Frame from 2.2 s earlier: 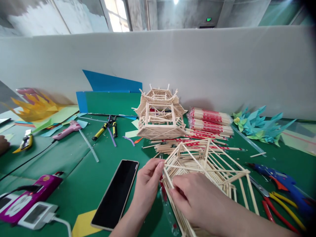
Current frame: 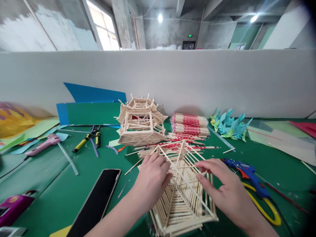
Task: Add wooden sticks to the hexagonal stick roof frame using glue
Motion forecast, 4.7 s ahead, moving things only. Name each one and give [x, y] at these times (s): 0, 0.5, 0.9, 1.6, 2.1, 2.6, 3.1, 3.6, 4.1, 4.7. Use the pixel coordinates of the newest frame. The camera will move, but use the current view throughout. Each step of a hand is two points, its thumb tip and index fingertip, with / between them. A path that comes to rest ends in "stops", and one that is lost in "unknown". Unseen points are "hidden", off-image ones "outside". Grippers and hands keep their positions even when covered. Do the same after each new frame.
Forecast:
left hand: [169, 172]/[172, 169] [169, 169]/[174, 168] [168, 168]/[174, 172] [167, 168]/[176, 171] [168, 170]/[177, 172] [167, 170]/[176, 173] [168, 169]/[177, 172] [168, 170]/[177, 167] [145, 169]/[148, 163] [131, 178]/[141, 169]
right hand: [200, 175]/[196, 168] [180, 170]/[180, 168] [180, 169]/[179, 169] [182, 171]/[179, 170] [181, 172]/[179, 172] [182, 172]/[179, 172] [182, 172]/[179, 171] [180, 171]/[177, 170] [172, 171]/[172, 161] [173, 169]/[171, 167]

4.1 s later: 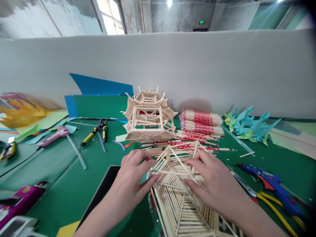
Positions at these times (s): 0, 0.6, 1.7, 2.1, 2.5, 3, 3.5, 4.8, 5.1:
left hand: [157, 174]/[159, 167] [140, 181]/[151, 172] [143, 180]/[152, 173] [140, 182]/[151, 172] [152, 168]/[154, 163] [153, 167]/[155, 169] stops

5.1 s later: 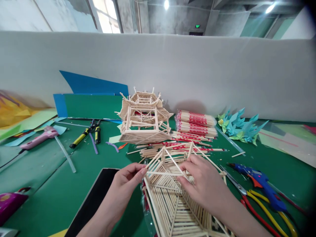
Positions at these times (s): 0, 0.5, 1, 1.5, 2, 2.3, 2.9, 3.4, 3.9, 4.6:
left hand: [148, 169]/[149, 171] [148, 168]/[150, 170] [144, 166]/[149, 171] [148, 170]/[149, 174] [144, 167]/[149, 170] [148, 167]/[150, 157] [173, 176]/[183, 171] [171, 177]/[182, 170] [171, 178]/[182, 170] [171, 178]/[180, 172]

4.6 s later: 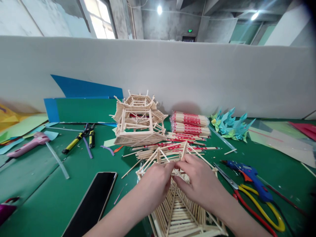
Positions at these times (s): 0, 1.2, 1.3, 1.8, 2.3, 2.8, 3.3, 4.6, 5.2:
right hand: [176, 175]/[174, 171] [214, 165]/[210, 159] [227, 169]/[223, 168] [231, 196]/[227, 211] [222, 198]/[220, 213] [219, 198]/[217, 210] [218, 198]/[215, 209] [217, 200]/[216, 208] [234, 216]/[233, 210]

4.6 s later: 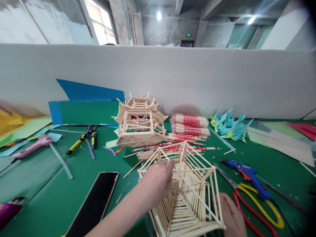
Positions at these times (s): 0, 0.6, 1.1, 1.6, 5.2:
left hand: [167, 175]/[174, 171] [169, 172]/[177, 167] [170, 172]/[177, 166] [170, 172]/[177, 167] [175, 172]/[180, 173]
right hand: [217, 197]/[215, 206] [233, 211]/[231, 206] [228, 226]/[226, 219] [226, 222]/[224, 219] unknown

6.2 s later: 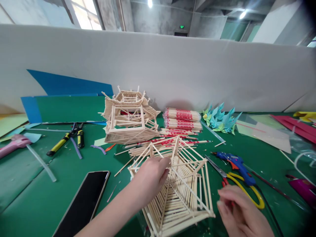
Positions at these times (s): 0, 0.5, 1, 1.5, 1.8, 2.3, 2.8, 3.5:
right hand: [221, 203]/[219, 198] [176, 171]/[179, 179] [176, 170]/[180, 177] [176, 170]/[179, 178] [176, 171]/[181, 179] [181, 174]/[177, 179] [184, 175]/[177, 178] [183, 175]/[178, 180]

